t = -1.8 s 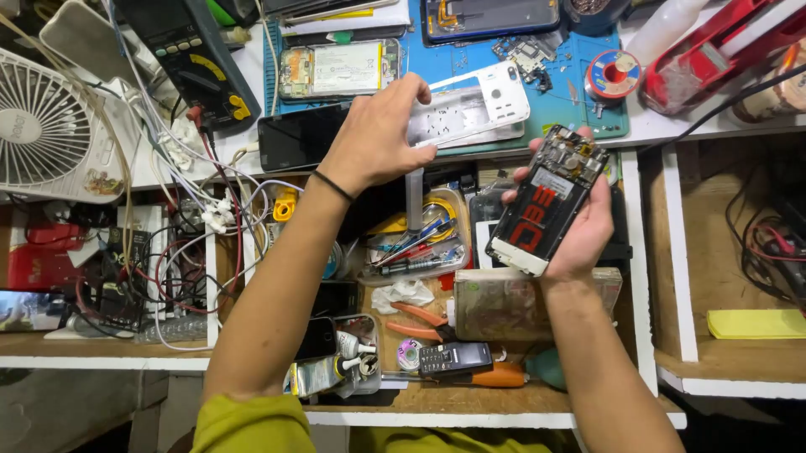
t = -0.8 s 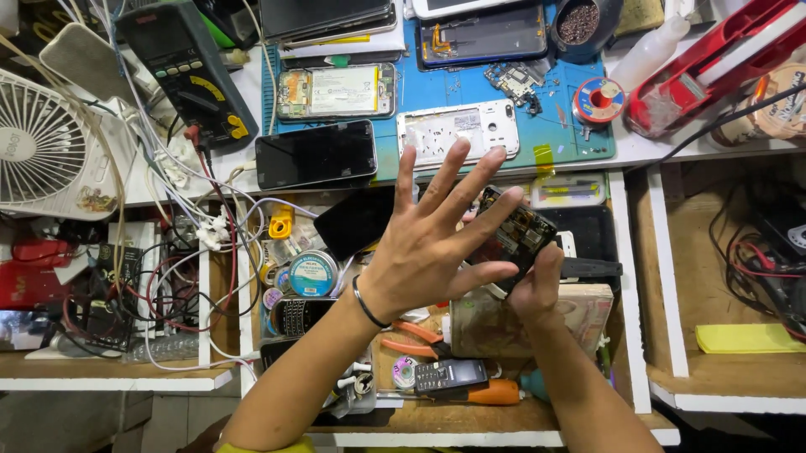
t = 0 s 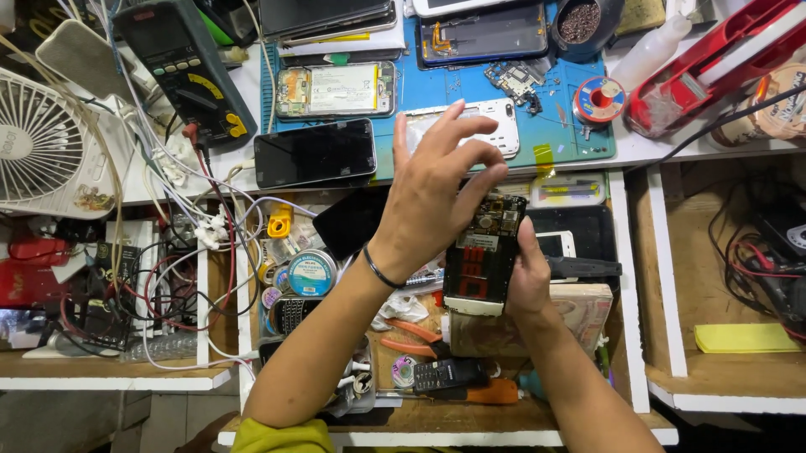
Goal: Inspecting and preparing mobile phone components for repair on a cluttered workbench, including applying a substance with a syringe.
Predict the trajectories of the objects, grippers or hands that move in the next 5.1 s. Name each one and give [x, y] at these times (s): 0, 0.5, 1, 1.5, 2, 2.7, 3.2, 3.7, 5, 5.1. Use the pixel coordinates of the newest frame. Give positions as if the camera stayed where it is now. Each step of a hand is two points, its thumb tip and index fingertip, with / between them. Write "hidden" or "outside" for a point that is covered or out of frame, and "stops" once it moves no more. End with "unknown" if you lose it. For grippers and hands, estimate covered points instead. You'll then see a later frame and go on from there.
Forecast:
opened phone with red-lettered battery: [485, 253] [488, 250] [488, 245] [503, 232] [473, 231] [490, 209] [438, 273] [492, 228] [532, 203] [529, 204]
left hand: [505, 173]/[497, 172] [505, 241]/[498, 167] [453, 209]/[445, 221] [462, 259]/[466, 222] [432, 255]/[437, 228] [435, 266]/[428, 211] [392, 244]/[366, 189] [368, 220]/[382, 239] [391, 259]/[398, 252] [406, 280]/[409, 278]
right hand: [529, 222]/[488, 201] [530, 213]/[477, 198] [534, 210]/[462, 201] [546, 206]/[505, 175] [485, 215]/[473, 201] [542, 204]/[496, 177] [502, 230]/[418, 250] [515, 206]/[470, 195] [575, 193]/[534, 166] [572, 195]/[530, 168]

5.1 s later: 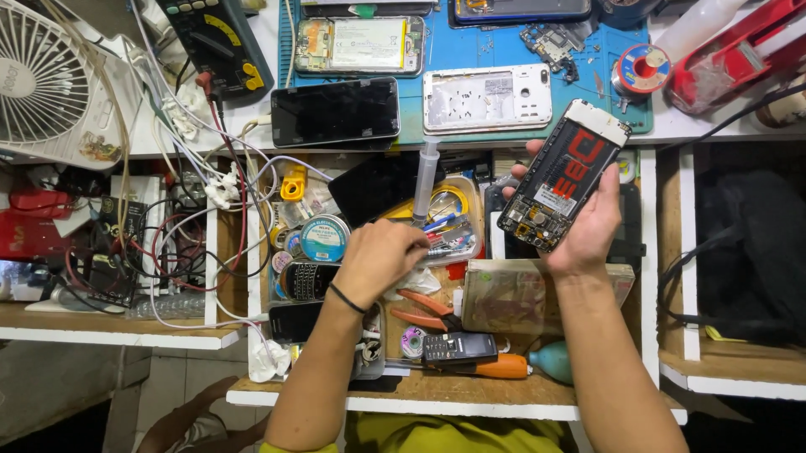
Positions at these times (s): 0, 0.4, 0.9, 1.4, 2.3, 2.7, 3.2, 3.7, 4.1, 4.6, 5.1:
opened phone with red-lettered battery: [564, 176] [547, 187] [571, 172] [590, 164] [572, 169] stops
dark precision screwdriver: hidden [419, 242] [384, 229] [402, 192] [477, 234] [492, 247] [502, 246] [497, 242] stops
left hand: [424, 250]/[427, 249] [418, 263]/[401, 256] [396, 244]/[393, 217] [397, 202]/[397, 181] [478, 250]/[457, 277] [488, 262]/[465, 297] [502, 268]/[484, 286] [490, 265]/[470, 289] [487, 267]/[467, 290] [485, 266]/[464, 293] [491, 262]/[471, 285]
right hand: [611, 168]/[569, 138] [601, 168]/[536, 148] [645, 173]/[581, 129] [629, 187]/[601, 153] [594, 170]/[570, 142] [618, 171]/[577, 137] [608, 175]/[570, 142] [610, 174]/[574, 146] [612, 173]/[576, 144] stops

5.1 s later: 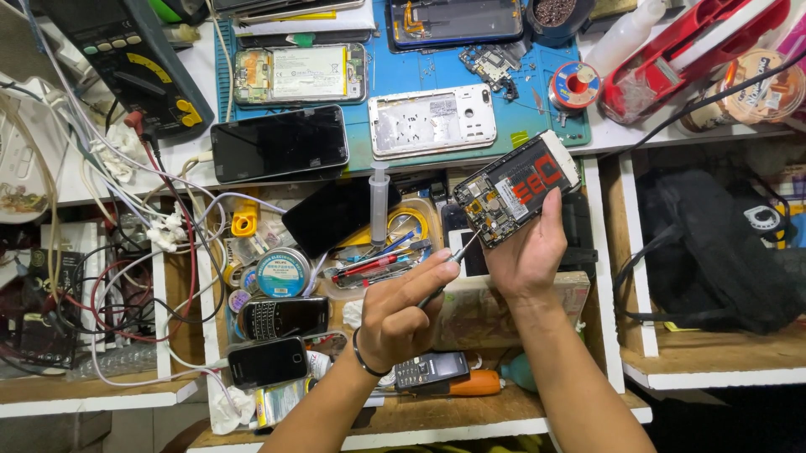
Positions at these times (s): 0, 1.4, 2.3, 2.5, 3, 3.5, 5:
opened phone with red-lettered battery: [515, 189] [513, 189] [511, 191] [509, 191] [510, 190] [509, 191] [488, 205]
dark precision screwdriver: [447, 268] [435, 266] [426, 258] [426, 264] [451, 274] [421, 265] [383, 278]
left hand: [445, 290]/[427, 315] [434, 291]/[419, 310] [430, 277]/[414, 298] [426, 293]/[414, 311] [458, 294]/[442, 316] [423, 291]/[410, 308] [389, 285]/[371, 296]
right hand: [558, 190]/[523, 157] [557, 193]/[520, 160] [549, 199]/[520, 163] [548, 198]/[517, 160] [545, 199]/[512, 159] [547, 200]/[513, 158] [563, 209]/[477, 182]

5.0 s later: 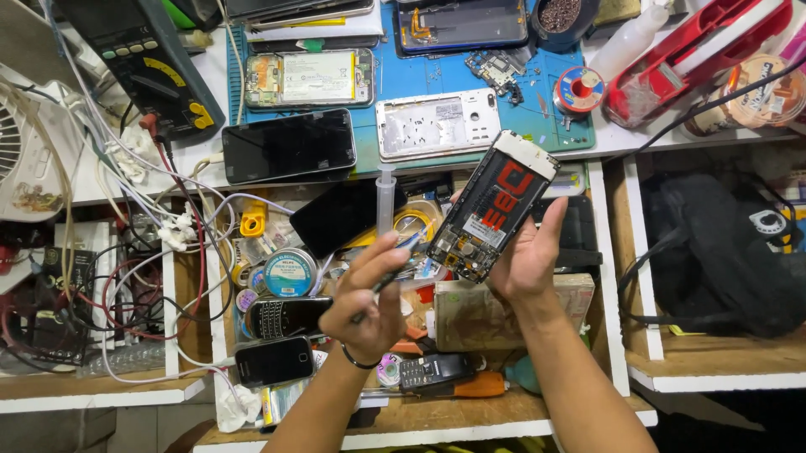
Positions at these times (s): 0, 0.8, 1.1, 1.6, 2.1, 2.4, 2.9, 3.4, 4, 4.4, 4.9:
opened phone with red-lettered battery: [492, 206] [411, 206] [478, 200] [476, 196] [466, 202] [466, 203] [487, 195] [493, 185] [503, 188] [486, 184] [477, 186]
dark precision screwdriver: [389, 277] hidden hidden [344, 261] [353, 259] [355, 260] [377, 237] [404, 212] [423, 197] [428, 184] [426, 186]
left hand: [394, 284]/[377, 294] [380, 227]/[376, 233] [469, 271]/[444, 246] [334, 258]/[306, 263] [350, 264]/[332, 285] [358, 263]/[348, 294] [382, 246]/[374, 255] [414, 213]/[413, 208] [459, 198]/[420, 174] [457, 192]/[419, 166] [453, 191]/[421, 165]
right hand: [566, 211]/[482, 184] [529, 220]/[446, 193] [495, 204]/[480, 178] [466, 224]/[474, 190] [456, 227]/[465, 191] [454, 232]/[464, 197] [474, 220]/[489, 189] [482, 220]/[497, 199] [487, 210]/[505, 187] [480, 211]/[493, 194] [473, 216]/[483, 202]

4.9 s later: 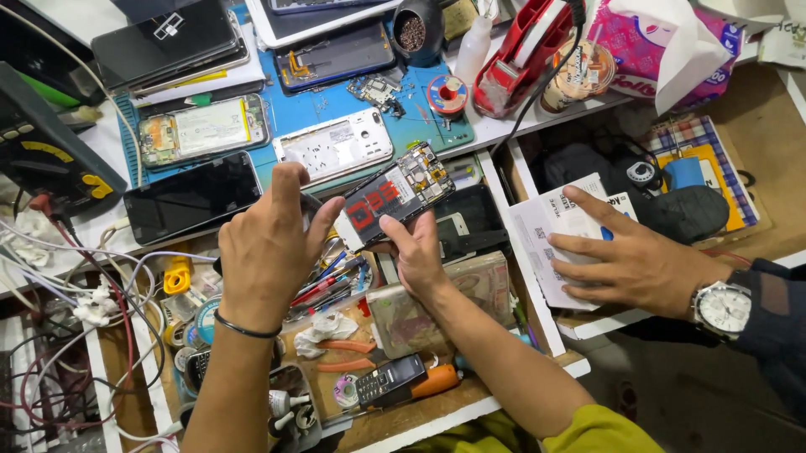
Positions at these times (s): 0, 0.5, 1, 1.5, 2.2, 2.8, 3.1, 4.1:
dark precision screwdriver: [310, 203] [312, 202] [308, 202] [304, 202] [293, 204] [296, 202] stops
left hand: [337, 201]/[300, 185] [341, 204]/[304, 182] [335, 205]/[295, 183] [332, 199]/[294, 181] [309, 207]/[296, 181] [321, 230]/[330, 199] [334, 203]/[296, 190] [325, 204]/[293, 179]
right hand: [396, 224]/[403, 210] [394, 222]/[402, 207] [383, 221]/[407, 224] [384, 217]/[395, 192] [390, 216]/[405, 190] [393, 216]/[407, 192] [392, 215]/[406, 192] [387, 211]/[401, 188]

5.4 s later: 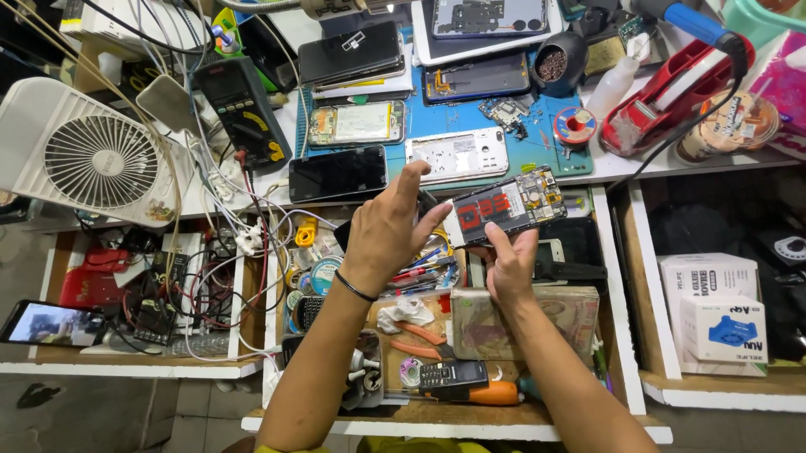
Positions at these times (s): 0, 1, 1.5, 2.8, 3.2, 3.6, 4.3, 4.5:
opened phone with red-lettered battery: [504, 206] [507, 207] [482, 210] [465, 234] [433, 230] [344, 200] [409, 214] [468, 237]
dark precision screwdriver: [428, 200] [422, 195] [379, 213] [386, 241] [397, 245] [321, 237] [375, 242] [413, 253]
left hand: [444, 208]/[428, 171] [426, 204]/[436, 164] [380, 218]/[349, 189] [409, 245]/[411, 251] [424, 245]/[417, 259] [337, 230]/[342, 240] [402, 239]/[395, 252] [436, 255]/[434, 263]
right hand: [492, 227]/[510, 210] [498, 229]/[516, 212] [475, 226]/[516, 186] [468, 227]/[462, 251] [459, 227]/[455, 255] [474, 161]/[481, 170] [466, 215]/[458, 169] [464, 235]/[446, 202]

